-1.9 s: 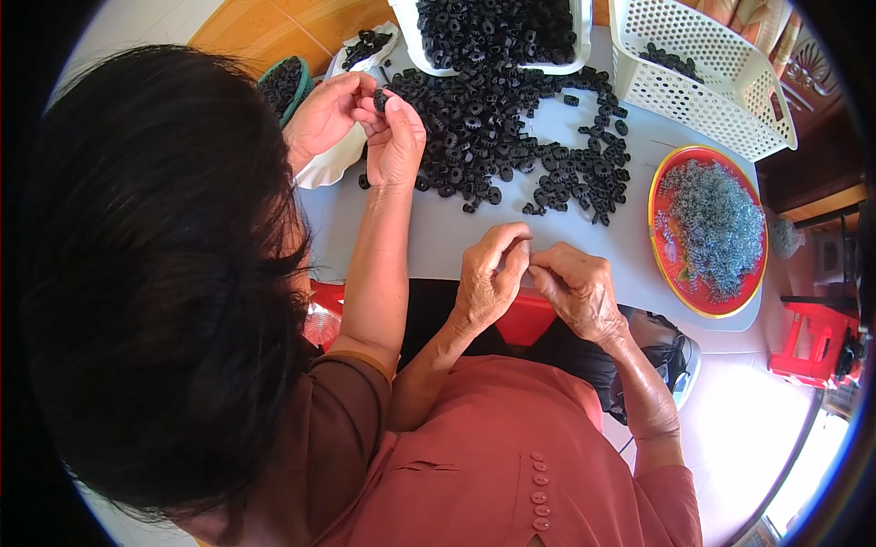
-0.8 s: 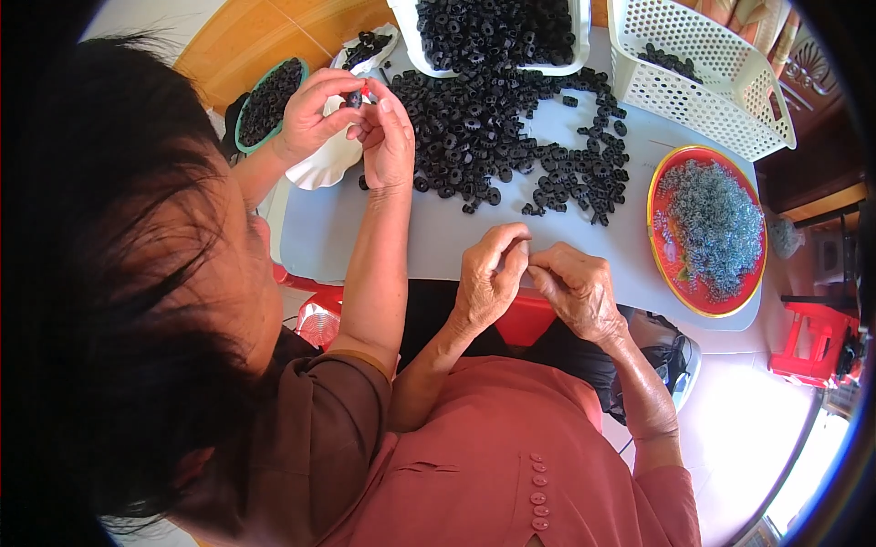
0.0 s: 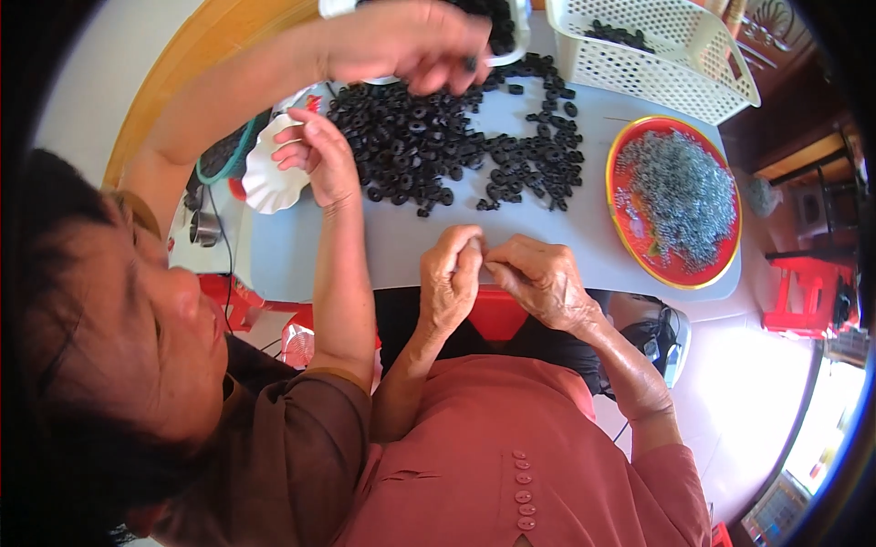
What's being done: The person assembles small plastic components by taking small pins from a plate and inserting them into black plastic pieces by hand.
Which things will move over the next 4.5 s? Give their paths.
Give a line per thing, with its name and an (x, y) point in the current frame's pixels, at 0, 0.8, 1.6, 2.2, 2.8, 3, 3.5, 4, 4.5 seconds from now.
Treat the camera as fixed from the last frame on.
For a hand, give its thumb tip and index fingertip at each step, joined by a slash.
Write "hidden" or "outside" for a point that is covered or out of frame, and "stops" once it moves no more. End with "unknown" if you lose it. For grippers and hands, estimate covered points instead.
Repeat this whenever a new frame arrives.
left hand: (471, 242)/(477, 237) (481, 237)/(481, 244) (477, 237)/(479, 240) (477, 236)/(482, 226) (574, 224)/(584, 212) (625, 216)/(623, 202) (629, 206)/(632, 199) (631, 198)/(631, 187) (625, 119)/(626, 120)

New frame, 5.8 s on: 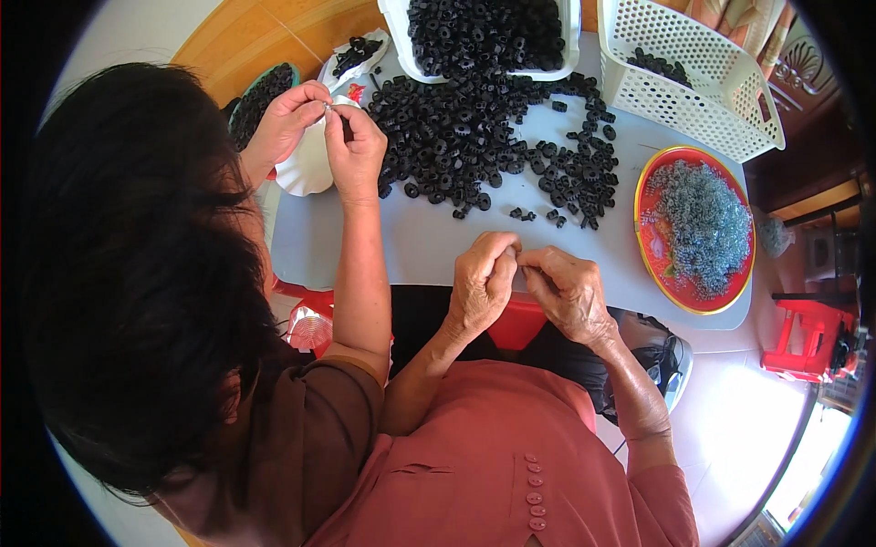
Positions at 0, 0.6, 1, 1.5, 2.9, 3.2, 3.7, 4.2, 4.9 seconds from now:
small cluster of metal pins: hidden hidden hidden hidden hidden hidden (564, 254) (543, 244) (537, 238)
left hand: (505, 250)/(512, 246) (506, 251)/(514, 244) (507, 249)/(514, 243) (510, 245)/(516, 234) (517, 257)/(528, 247) (523, 258)/(532, 248) (542, 259)/(548, 239) (540, 255)/(543, 238) (534, 245)/(535, 230)
right hand: (533, 273)/(526, 262) (534, 273)/(527, 262) (532, 270)/(527, 257) (533, 269)/(526, 256) (597, 254)/(601, 239) (595, 261)/(598, 246) (579, 264)/(577, 247) (563, 248)/(554, 232) (549, 244)/(541, 236)

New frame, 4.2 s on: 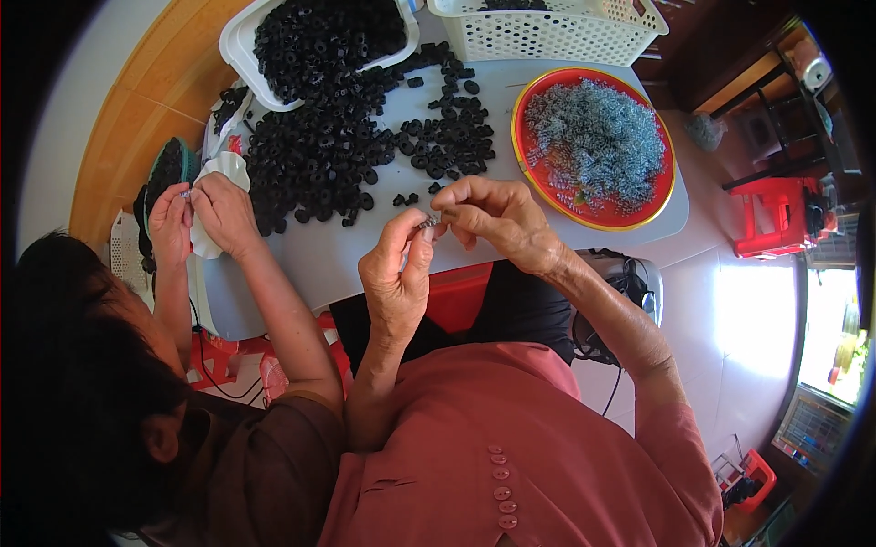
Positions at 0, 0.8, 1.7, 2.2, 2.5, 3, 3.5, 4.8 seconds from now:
small cluster of metal pins: (428, 222) (423, 218) (440, 215) (437, 218) (443, 217) (453, 204) (445, 194) (449, 206)
left hand: (430, 233)/(428, 216) (421, 226)/(419, 211) (430, 221)/(446, 215) (430, 224)/(434, 214) (439, 218)/(439, 207) (447, 212)/(422, 183) (448, 205)/(437, 189) (451, 218)/(442, 205)
right hand: (449, 218)/(436, 206) (436, 219)/(428, 214) (448, 221)/(446, 214) (448, 215)/(443, 213) (446, 215)/(441, 211) (462, 203)/(442, 202) (459, 205)/(448, 195) (455, 210)/(450, 198)

